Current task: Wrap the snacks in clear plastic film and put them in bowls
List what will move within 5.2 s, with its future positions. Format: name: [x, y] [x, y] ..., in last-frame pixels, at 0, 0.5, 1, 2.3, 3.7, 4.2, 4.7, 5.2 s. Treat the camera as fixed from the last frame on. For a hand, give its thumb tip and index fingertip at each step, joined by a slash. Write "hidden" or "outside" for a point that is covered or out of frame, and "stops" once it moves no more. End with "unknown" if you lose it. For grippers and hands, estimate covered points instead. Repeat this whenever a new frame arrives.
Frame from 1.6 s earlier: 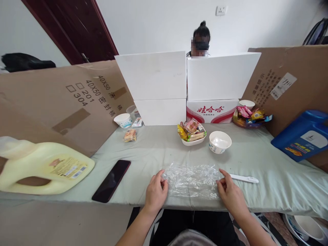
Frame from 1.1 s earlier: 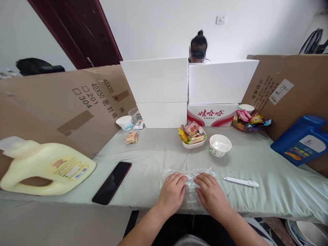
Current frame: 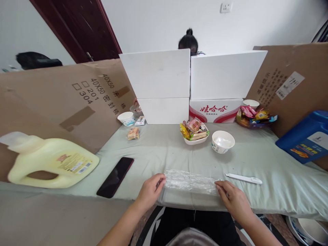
clear plastic film sheet: [190, 182] [192, 180] [201, 192] [198, 183] [195, 178] [192, 180] [219, 140] hidden
white patterned paper bowl: [223, 142] [223, 142] [223, 142] [223, 142] [223, 142] [223, 142] [223, 142] [253, 134]
left hand: [164, 180]/[166, 180] [184, 183]/[184, 171] [199, 205]/[201, 191] [195, 181]/[196, 179] [189, 178]/[195, 166] [187, 179]/[191, 173] [187, 177]/[190, 168] [189, 177]/[192, 175]
right hand: [218, 187]/[214, 185] [203, 195]/[201, 177] [229, 214]/[219, 207] [197, 168]/[195, 164] [195, 170]/[195, 171] [197, 181]/[192, 180] [213, 138]/[217, 143] [250, 139]/[253, 136]

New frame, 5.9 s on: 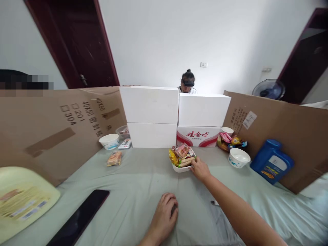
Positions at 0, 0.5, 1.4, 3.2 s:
white dish of assorted snacks: [182, 159] [235, 184] [242, 169] hidden
left hand: [175, 210]/[179, 209] [176, 210]/[178, 208] [176, 210]/[179, 209] [126, 153]/[123, 151]
right hand: [191, 167]/[192, 165] [249, 200]/[250, 201] [248, 179]/[251, 180] unknown

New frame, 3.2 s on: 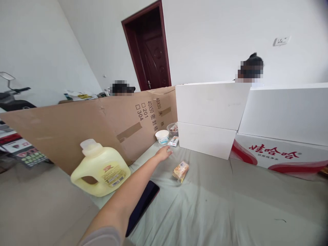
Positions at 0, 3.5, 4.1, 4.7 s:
clear plastic bowl: [173, 129] [188, 178] outside outside
dark brown snack packet: hidden [194, 179] outside outside
red-brown snack packet: hidden [180, 177] outside outside
clear plastic film sheet: hidden [180, 177] outside outside
left hand: [174, 151]/[172, 148] [172, 194]/[166, 199] outside outside

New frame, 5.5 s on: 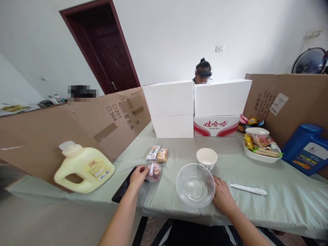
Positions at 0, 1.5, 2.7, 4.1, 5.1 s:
white paper bowl with teal pattern: [207, 159] [225, 149] stops
clear plastic bowl: [195, 185] [194, 144] stops
red-brown snack packet: hidden [169, 181] [171, 176] [201, 194] [189, 193]
clear plastic film sheet: hidden [168, 183] [172, 176] [201, 193] [195, 195]
white utility knife: [249, 189] [249, 189] [249, 189] [243, 193] [256, 200]
right hand: [211, 188]/[206, 179] [228, 166]/[225, 155] [245, 201]/[243, 192] [245, 196]/[235, 191] [207, 199]/[204, 188]

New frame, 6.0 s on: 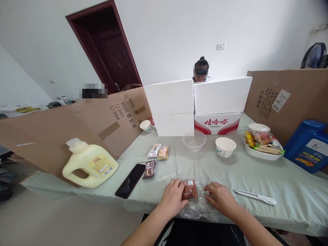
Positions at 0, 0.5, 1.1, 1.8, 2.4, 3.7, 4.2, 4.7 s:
red-brown snack packet: [189, 189] [183, 150] [194, 143] stops
clear plastic film sheet: [195, 202] [188, 181] [198, 192] [196, 195] [199, 193] [199, 190] stops
left hand: [185, 199]/[187, 187] [186, 147]/[185, 149] [183, 189]/[185, 183] [167, 212]/[174, 210] [174, 207]/[178, 208] [173, 177]/[172, 177] [199, 197]/[200, 180] [198, 197]/[199, 179]
right hand: [208, 196]/[203, 191] [205, 195]/[201, 185] [221, 191]/[212, 180] [222, 212]/[217, 212] [227, 206]/[225, 207] [227, 190]/[228, 185] [228, 189]/[229, 184] [204, 195]/[204, 177]

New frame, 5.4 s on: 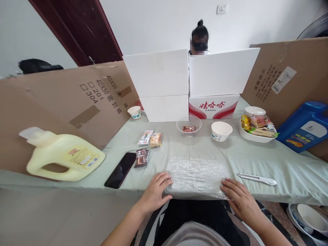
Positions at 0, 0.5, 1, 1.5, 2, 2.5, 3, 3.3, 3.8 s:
clear plastic film sheet: [197, 178] [198, 172] [196, 169] [194, 167] [195, 169] [207, 185] [193, 170] [191, 170] [194, 172]
left hand: [170, 192]/[173, 184] [170, 168]/[171, 167] [170, 164]/[172, 163] [187, 173]/[187, 161] [166, 171]/[160, 161] [202, 204]/[208, 191] [199, 203]/[202, 178] [199, 202]/[203, 182] [187, 168]/[189, 168]
right hand: [227, 196]/[219, 188] [225, 176]/[224, 179] [219, 166]/[224, 171] [202, 174]/[202, 161] [214, 192]/[217, 171] [233, 205]/[228, 205] [191, 159]/[189, 156] [189, 159]/[189, 160] [189, 160]/[189, 157]

